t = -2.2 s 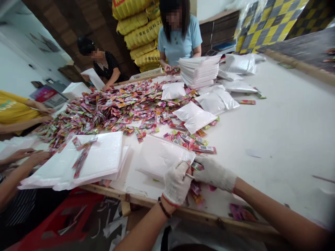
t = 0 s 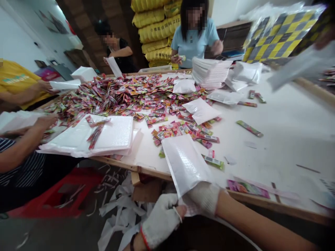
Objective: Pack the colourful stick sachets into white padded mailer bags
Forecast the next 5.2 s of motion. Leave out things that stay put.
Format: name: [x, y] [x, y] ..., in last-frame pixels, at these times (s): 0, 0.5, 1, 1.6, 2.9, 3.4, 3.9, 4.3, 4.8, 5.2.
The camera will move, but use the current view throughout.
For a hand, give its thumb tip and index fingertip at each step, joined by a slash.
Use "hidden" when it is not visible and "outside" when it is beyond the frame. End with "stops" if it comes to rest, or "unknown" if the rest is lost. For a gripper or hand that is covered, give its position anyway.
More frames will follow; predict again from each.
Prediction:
white padded mailer bag: [186, 166] [186, 168] [183, 181] [183, 168] [209, 168] [289, 81] [285, 97] stops
left hand: [188, 205]/[184, 216] [174, 191]/[175, 203] [159, 189]/[160, 174] [164, 187]/[164, 199] [154, 135]/[159, 131] [157, 137]/[162, 135] [160, 130]/[160, 131] [163, 134]/[162, 134] [162, 143]/[161, 142] [172, 144]/[176, 141]

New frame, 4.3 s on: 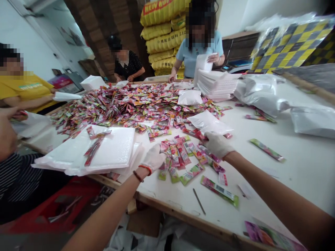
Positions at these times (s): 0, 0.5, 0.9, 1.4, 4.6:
bunch of colourful stick sachets: hidden hidden [206, 153] [213, 179] [181, 143]
left hand: [165, 154]/[164, 153] [164, 164]/[163, 162] [176, 166]/[180, 161] [167, 175]/[175, 169] [161, 164]/[163, 152]

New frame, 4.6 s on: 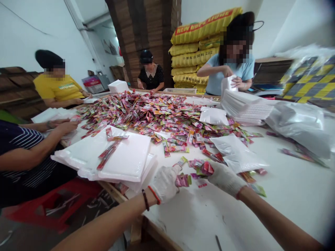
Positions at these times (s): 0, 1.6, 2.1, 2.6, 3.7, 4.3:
white padded mailer bag: hidden hidden [132, 154] [148, 164] [188, 190] [181, 191]
bunch of colourful stick sachets: [202, 167] [239, 226] [240, 222] [239, 243] [240, 240] [232, 223]
left hand: [177, 189]/[180, 173] [212, 192]/[217, 194] [129, 167]/[132, 164] unknown
right hand: [204, 175]/[206, 173] [230, 224]/[227, 220] [232, 219]/[230, 231] outside/[239, 226] [234, 233]/[232, 226] [243, 221]/[236, 212]

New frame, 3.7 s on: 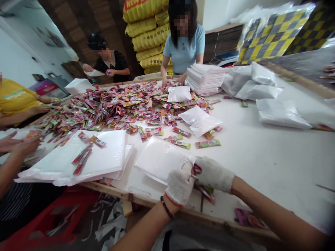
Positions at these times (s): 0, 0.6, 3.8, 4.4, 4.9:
white padded mailer bag: [161, 161] [156, 164] [206, 195] [204, 199] [198, 214]
bunch of colourful stick sachets: [201, 180] [198, 172] hidden hidden hidden
left hand: [194, 169]/[195, 165] [185, 158]/[187, 161] [195, 231]/[201, 248] [194, 226]/[201, 242] [161, 221]/[161, 205]
right hand: [196, 177]/[196, 173] [204, 168]/[201, 164] outside outside unknown

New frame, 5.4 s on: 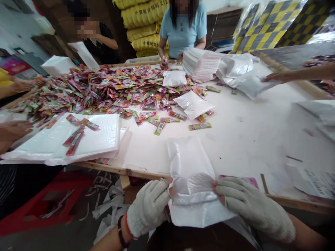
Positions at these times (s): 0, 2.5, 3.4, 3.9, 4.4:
white padded mailer bag: [193, 178] [278, 83] stops
bunch of colourful stick sachets: hidden hidden hidden [223, 147] [237, 139]
left hand: [168, 199]/[174, 192] [149, 90]/[143, 88] [171, 147]/[169, 128] [177, 126]/[173, 130] [174, 133]/[181, 130]

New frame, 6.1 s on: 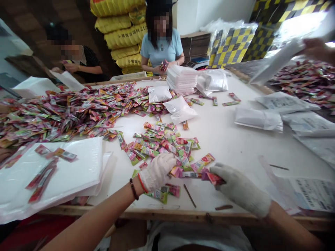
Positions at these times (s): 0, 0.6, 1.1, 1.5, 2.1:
bunch of colourful stick sachets: [214, 178] [207, 161] [188, 155] [191, 169] [184, 149]
left hand: [170, 171]/[176, 167] [182, 148]/[180, 147] [173, 156]/[175, 153] [186, 163]/[183, 158] [172, 150]/[172, 149]
right hand: [219, 180]/[207, 173] [212, 159]/[207, 159] [191, 153]/[190, 152] [199, 177]/[195, 176] [192, 153]/[190, 151]

